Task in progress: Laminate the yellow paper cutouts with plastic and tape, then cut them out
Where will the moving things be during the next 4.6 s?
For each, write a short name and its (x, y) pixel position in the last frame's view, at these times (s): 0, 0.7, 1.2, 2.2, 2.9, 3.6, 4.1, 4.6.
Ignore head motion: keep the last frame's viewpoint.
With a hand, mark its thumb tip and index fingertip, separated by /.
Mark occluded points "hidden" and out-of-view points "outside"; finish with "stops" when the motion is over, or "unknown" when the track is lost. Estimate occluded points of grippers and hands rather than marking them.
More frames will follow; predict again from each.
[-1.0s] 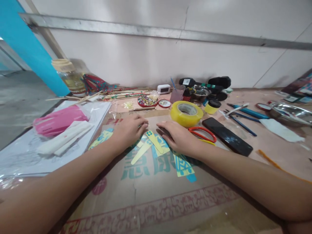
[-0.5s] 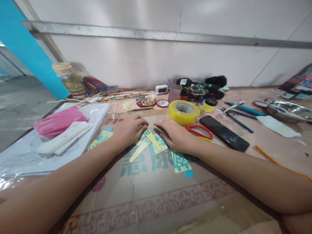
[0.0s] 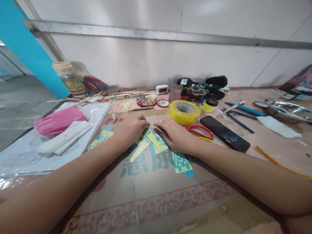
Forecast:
yellow paper strip cutout with blue flower: (153, 140) (153, 140) (153, 140) (152, 138) (151, 136) (164, 134) hidden (152, 116)
translucent plastic sheet: (152, 180) (152, 180) (152, 180) (152, 180) (152, 180) (154, 179) (157, 176) (161, 173)
left hand: (148, 126)/(148, 128) (146, 123)/(147, 126) (145, 124)/(148, 126) (143, 122)/(148, 116) (149, 129)/(145, 127) (150, 128)/(146, 128) (150, 130)/(146, 128) (157, 120)/(154, 125)
right hand: (157, 131)/(153, 127) (158, 132)/(153, 128) (159, 133)/(152, 128) (150, 132)/(150, 128) (153, 138)/(153, 138) (164, 131)/(172, 133) (222, 90)/(235, 92) (152, 107)/(152, 109)

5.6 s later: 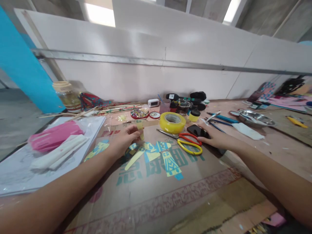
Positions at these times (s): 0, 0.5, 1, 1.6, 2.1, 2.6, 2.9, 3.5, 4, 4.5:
yellow paper strip cutout with blue flower: (141, 133) (137, 128) (134, 117) (131, 117) (136, 125) (137, 122) (139, 121) (141, 120) (121, 101) (123, 101)
red and yellow scissors: (184, 140) (184, 140) (179, 140) (158, 127) (158, 130) (159, 130) (160, 129) (160, 131) (156, 131) (153, 132)
black smartphone: (204, 136) (212, 137) (216, 136) stops
left hand: (146, 131)/(142, 132) (147, 131)/(139, 134) (142, 119)/(138, 127) (143, 123)/(137, 130) (144, 125)/(139, 135) (143, 119)/(139, 125) (146, 124)/(142, 127) (146, 124)/(143, 130) (127, 104)/(125, 114) (126, 105)/(124, 114)
right hand: (197, 136)/(195, 124) (202, 130)/(201, 125) (180, 145)/(174, 134) (152, 123)/(150, 125) (147, 136)/(150, 128) (148, 138)/(152, 127) (148, 136)/(152, 127) (148, 137)/(152, 129) (152, 134)/(148, 131) (155, 138)/(146, 135)

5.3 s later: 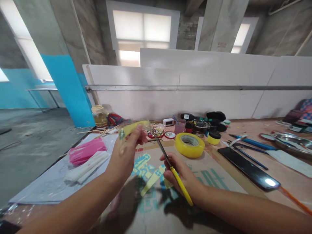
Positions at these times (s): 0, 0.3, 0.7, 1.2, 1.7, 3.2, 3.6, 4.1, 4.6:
yellow paper strip cutout with blue flower: (140, 133) (138, 134) (160, 154) (157, 160) (144, 144) (149, 136) (151, 137) (150, 140) (163, 164)
red and yellow scissors: (170, 165) (179, 158) (186, 152) (179, 158) (180, 153) (174, 163) (174, 163) (172, 161) (173, 159)
right hand: (161, 172)/(161, 163) (163, 167)/(168, 153) (171, 152)/(175, 146) (166, 160)/(169, 151) (169, 154)/(171, 150) (162, 164)/(164, 159) (161, 165)/(164, 161) (161, 164)/(165, 158) (164, 163)/(164, 153)

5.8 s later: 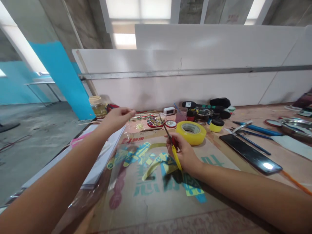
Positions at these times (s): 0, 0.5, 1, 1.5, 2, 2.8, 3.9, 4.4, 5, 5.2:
yellow paper strip cutout with blue flower: (157, 146) (155, 148) (157, 148) (159, 151) (158, 134) (155, 158) (138, 116) (149, 121) (153, 125) (153, 125)
red and yellow scissors: (173, 146) (169, 145) (171, 147) (173, 146) (177, 139) (173, 149) (171, 151) (172, 150) (174, 148) (174, 148)
left hand: (136, 111)/(133, 116) (142, 123)/(140, 119) (155, 116)/(150, 125) (153, 152)/(151, 153) (165, 135)/(160, 138) (161, 142)/(160, 130) (144, 112)/(137, 121) (153, 124)/(148, 131) (156, 128)/(150, 134) (155, 127)/(149, 134)
right hand: (167, 148)/(163, 138) (165, 149)/(162, 140) (166, 151)/(161, 140) (165, 145)/(165, 135) (168, 139)/(169, 135) (163, 152)/(164, 143) (160, 157)/(162, 147) (160, 153)/(162, 146) (163, 150)/(164, 143) (163, 151)/(164, 145)

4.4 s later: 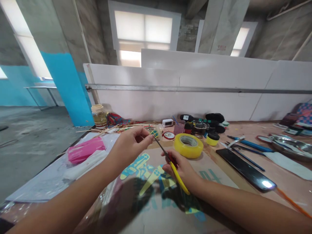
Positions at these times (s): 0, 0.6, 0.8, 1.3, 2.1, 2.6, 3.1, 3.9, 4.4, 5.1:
yellow paper strip cutout with blue flower: (151, 133) (154, 137) (154, 137) (154, 138) (161, 156) (154, 158) (154, 161) (153, 160) (156, 160) (157, 142)
red and yellow scissors: (171, 162) (173, 161) (173, 161) (173, 161) (172, 159) (166, 162) (172, 166) (171, 158) (170, 159) (177, 149)
left hand: (154, 136)/(149, 143) (157, 140)/(151, 146) (156, 139)/(150, 145) (157, 139)/(150, 145) (165, 160)/(162, 146) (152, 146)/(153, 145) (134, 118)/(132, 123) (138, 134)/(135, 129) (160, 155)/(155, 158) (159, 149)/(156, 143)
right hand: (160, 165)/(162, 158) (163, 162)/(163, 155) (162, 163)/(163, 157) (161, 165)/(163, 159) (165, 162)/(163, 153) (164, 167)/(158, 154) (166, 166)/(163, 155) (162, 162)/(162, 151) (162, 162)/(161, 150) (168, 150)/(169, 144)

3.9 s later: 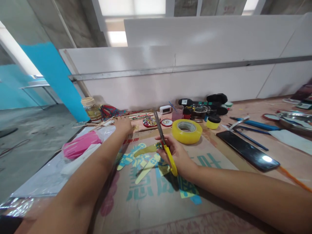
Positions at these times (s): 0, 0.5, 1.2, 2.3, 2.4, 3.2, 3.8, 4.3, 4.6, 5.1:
yellow paper strip cutout with blue flower: (147, 150) (150, 150) (149, 132) (129, 112) (126, 108) (142, 124) (141, 123) (138, 120) stops
red and yellow scissors: (165, 146) (164, 147) (171, 137) (168, 155) (167, 156) (167, 155) (167, 154) stops
left hand: (135, 124)/(131, 119) (153, 145)/(149, 148) (150, 139)/(149, 132) (140, 122)/(136, 132) (140, 122)/(137, 132) (149, 129)/(146, 138) (149, 128)/(147, 137) (148, 127)/(145, 138) stops
right hand: (155, 151)/(156, 140) (156, 151)/(155, 139) (160, 140)/(163, 132) (158, 160)/(157, 152) (157, 162)/(157, 153) (156, 162)/(157, 152) (155, 160)/(157, 152) (153, 158)/(157, 152) stops

